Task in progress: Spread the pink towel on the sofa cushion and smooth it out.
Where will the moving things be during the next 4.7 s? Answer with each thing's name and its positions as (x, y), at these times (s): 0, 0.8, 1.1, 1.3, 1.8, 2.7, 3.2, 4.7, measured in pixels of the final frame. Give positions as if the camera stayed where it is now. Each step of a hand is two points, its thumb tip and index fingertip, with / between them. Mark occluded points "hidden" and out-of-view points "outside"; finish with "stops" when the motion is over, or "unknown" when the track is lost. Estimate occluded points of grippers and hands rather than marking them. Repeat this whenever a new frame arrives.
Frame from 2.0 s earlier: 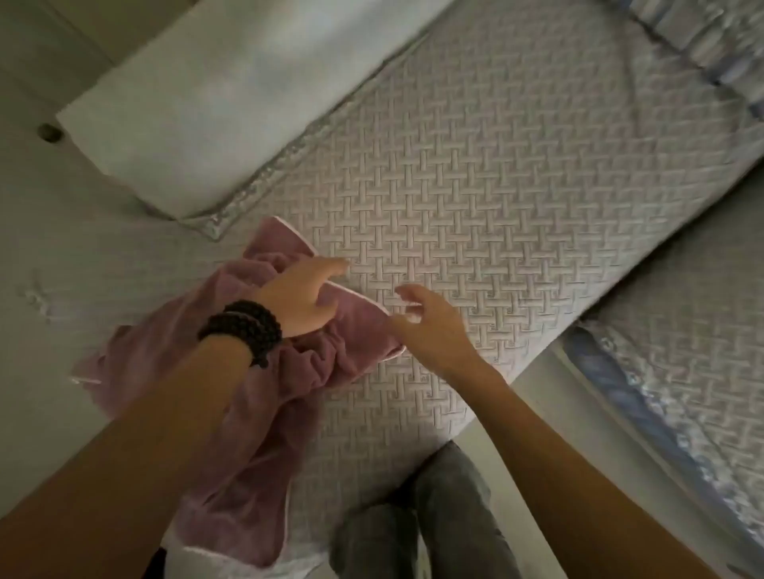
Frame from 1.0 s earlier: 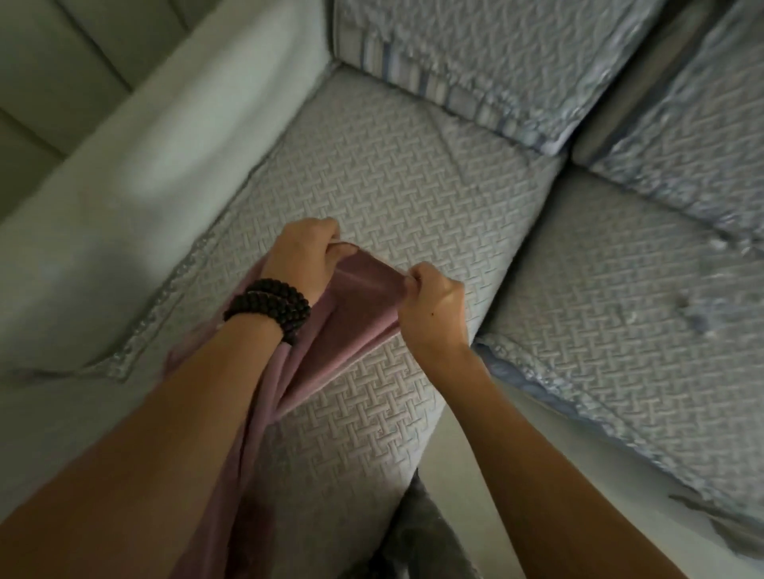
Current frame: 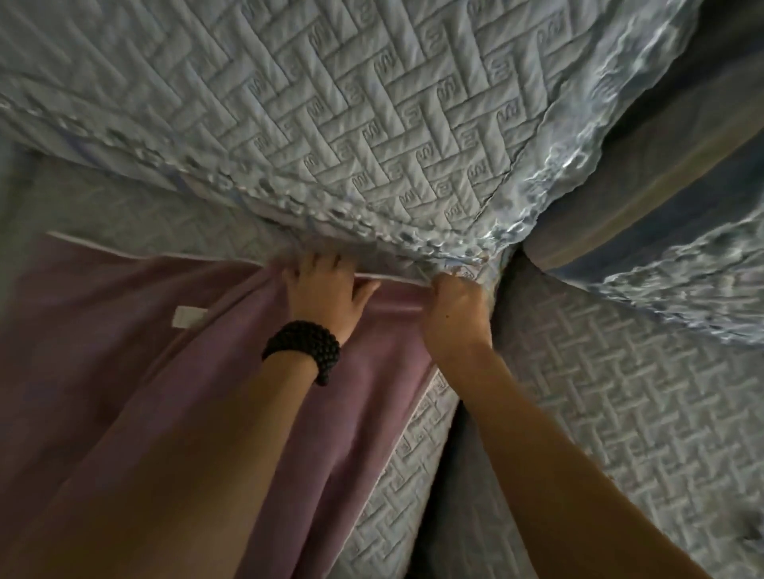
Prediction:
pink towel: (191, 418) (119, 440) (124, 397) (118, 416) (40, 403) (117, 358) (114, 392) outside
left hand: (372, 280)/(343, 275) (25, 283)/(35, 264) (27, 272)/(35, 256) (60, 287)/(62, 253) outside/(8, 233) (31, 223)/(3, 194) (9, 298)/outside outside
right hand: (442, 295)/(437, 294) (91, 280)/(98, 263) (53, 251)/(57, 227) (72, 260)/(49, 256) (10, 236)/outside (43, 211)/(26, 171) (45, 229)/(43, 191) outside

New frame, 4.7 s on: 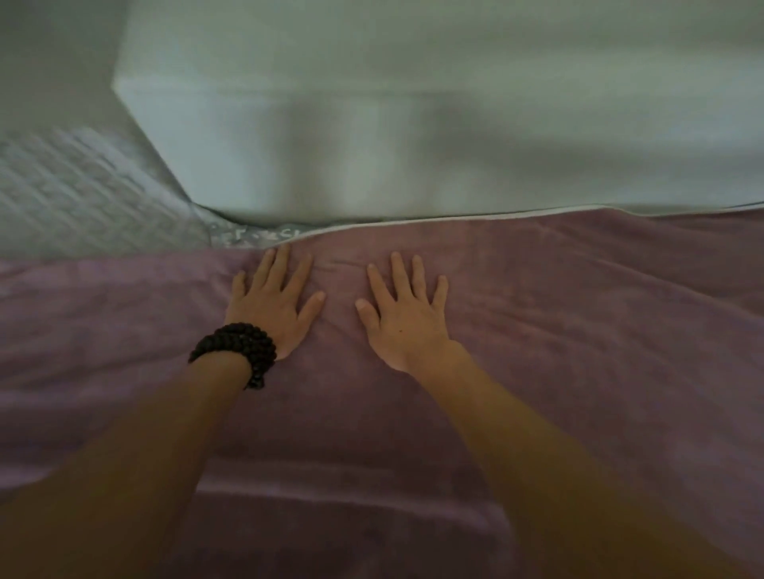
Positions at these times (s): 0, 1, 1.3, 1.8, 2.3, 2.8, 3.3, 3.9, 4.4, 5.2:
pink towel: (394, 418) (188, 410) (194, 408) (214, 389) (159, 403) (72, 362) (57, 366) (17, 446) (10, 489) outside
left hand: (321, 291)/(306, 252) (155, 295)/(143, 295) (152, 269)/(156, 261) (166, 263)/(166, 222) (51, 280)/(45, 242) outside outside outside outside outside
right hand: (360, 299)/(371, 262) (235, 280)/(235, 275) (217, 272)/(224, 273) (192, 274)/(198, 239) (93, 291)/(127, 247) outside outside/(3, 239) outside outside outside

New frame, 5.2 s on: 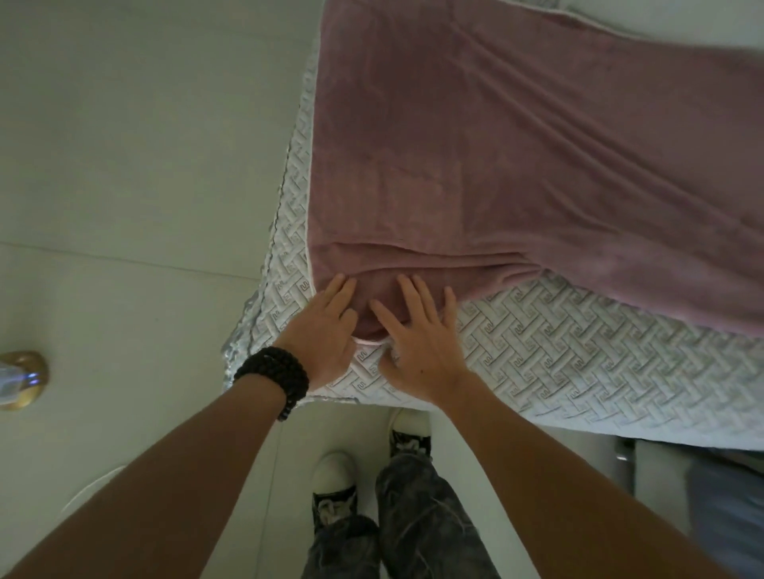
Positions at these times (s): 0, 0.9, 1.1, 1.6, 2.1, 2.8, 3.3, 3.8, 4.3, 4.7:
pink towel: (525, 161) (555, 199) (543, 211) (551, 208) (616, 224) (635, 224) (636, 239) (684, 247) (736, 236) (736, 221)
left hand: (352, 334)/(346, 320) (358, 424)/(362, 411) (385, 382)/(400, 354) (384, 392)/(388, 392) (498, 422)/(491, 404) (545, 349)/(541, 337) (531, 383)/(540, 382) (570, 426)/(566, 413) (677, 392)/(685, 357) (672, 349)/(675, 345)
right hand: (387, 354)/(376, 306) (431, 414)/(430, 404) (452, 380)/(440, 345) (458, 403)/(437, 390) (546, 435)/(533, 419) (580, 351)/(576, 323) (573, 388)/(566, 374) (653, 455)/(631, 433) (742, 401)/(724, 369) (721, 346)/(710, 332)

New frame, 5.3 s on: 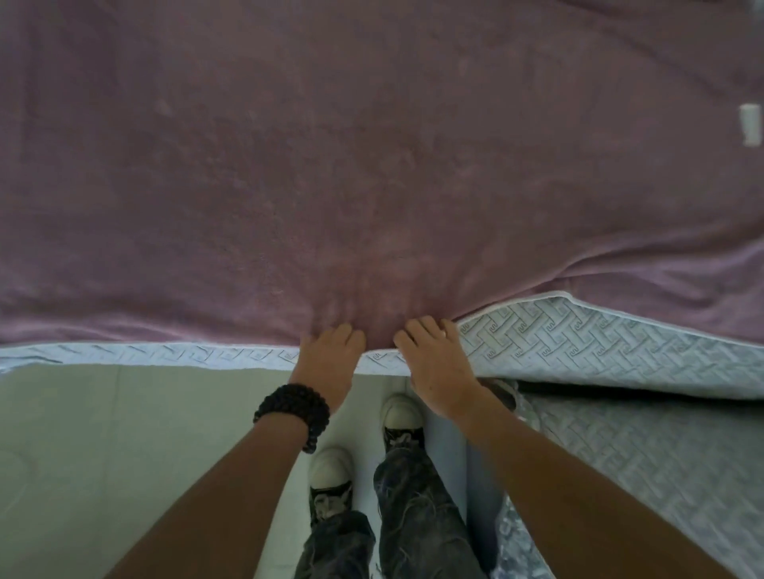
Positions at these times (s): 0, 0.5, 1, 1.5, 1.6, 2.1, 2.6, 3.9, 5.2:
pink towel: (370, 167) (369, 167) (426, 163) (457, 178) (454, 173) (515, 186) (534, 192) (511, 174) (491, 163)
left hand: (333, 363)/(359, 349) (314, 365)/(340, 324) (519, 325)/(522, 305) (502, 340)/(520, 333) (524, 354)/(526, 350) (679, 330)/(673, 316) (679, 347)/(681, 344) (588, 279)/(598, 241) (494, 324)/(530, 269)
right hand: (416, 364)/(402, 344) (405, 371)/(391, 335) (558, 348)/(549, 316) (571, 333)/(562, 314) (582, 352)/(569, 331) (701, 365)/(703, 324) (733, 346)/(727, 326) (631, 291)/(657, 269) (526, 327)/(568, 310)

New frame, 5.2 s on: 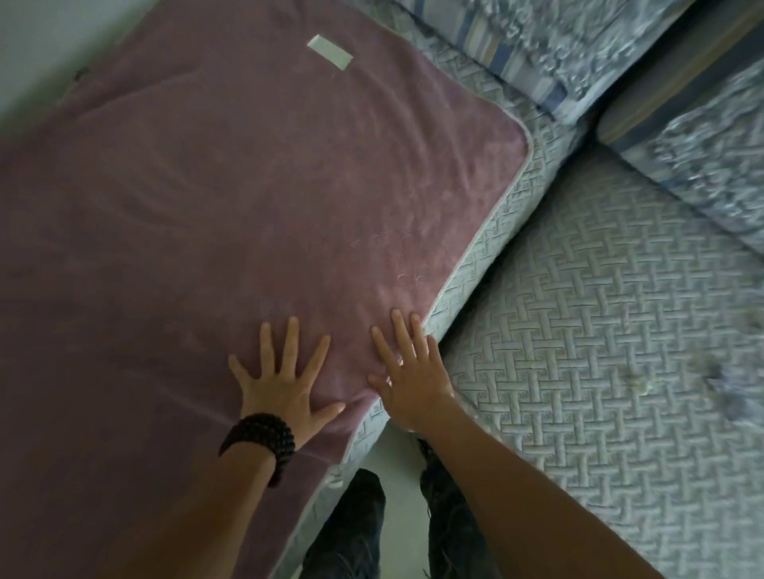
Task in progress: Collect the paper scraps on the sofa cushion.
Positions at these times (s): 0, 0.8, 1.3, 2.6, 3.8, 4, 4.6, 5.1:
pink towel: (215, 263) (410, 223) (410, 223) hidden hidden hidden hidden hidden
crumpled paper scraps: (731, 388) (731, 388) (731, 388) outside hidden hidden hidden hidden
left hand: (347, 402)/(321, 333) (723, 410)/(740, 357) (718, 371)/(705, 365) outside outside outside outside outside
right hand: (369, 370)/(378, 323) (749, 421)/outside (722, 388)/(711, 384) outside outside outside outside outside

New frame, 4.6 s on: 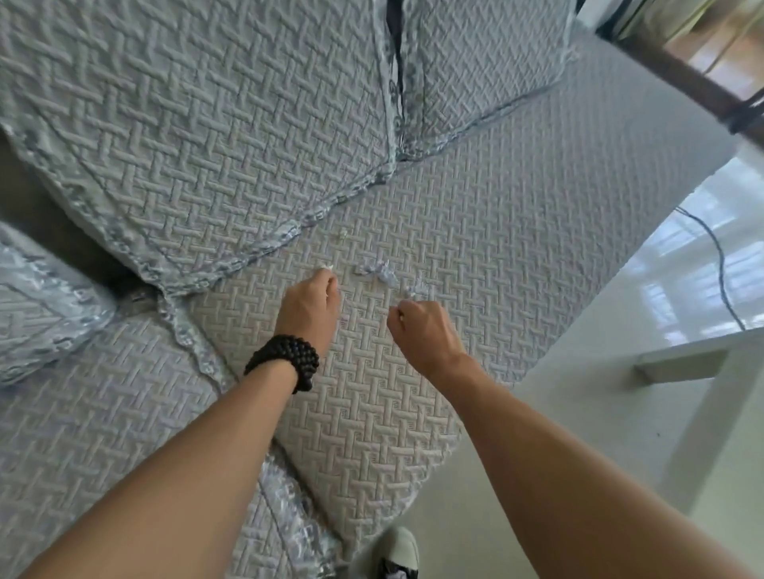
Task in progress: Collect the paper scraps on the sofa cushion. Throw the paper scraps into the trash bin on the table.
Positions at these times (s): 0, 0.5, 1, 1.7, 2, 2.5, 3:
crumpled paper scraps: (380, 272) (380, 272) (367, 273) (430, 297) (531, 456) outside outside
left hand: (332, 278)/(332, 283) (340, 265)/(333, 240) (348, 251)/(349, 245) (393, 254)/(382, 279) (551, 356)/(519, 374) outside outside
right hand: (399, 304)/(409, 334) (393, 277)/(394, 258) (361, 272)/(361, 265) (428, 290)/(430, 312) (574, 393)/(563, 423) outside outside

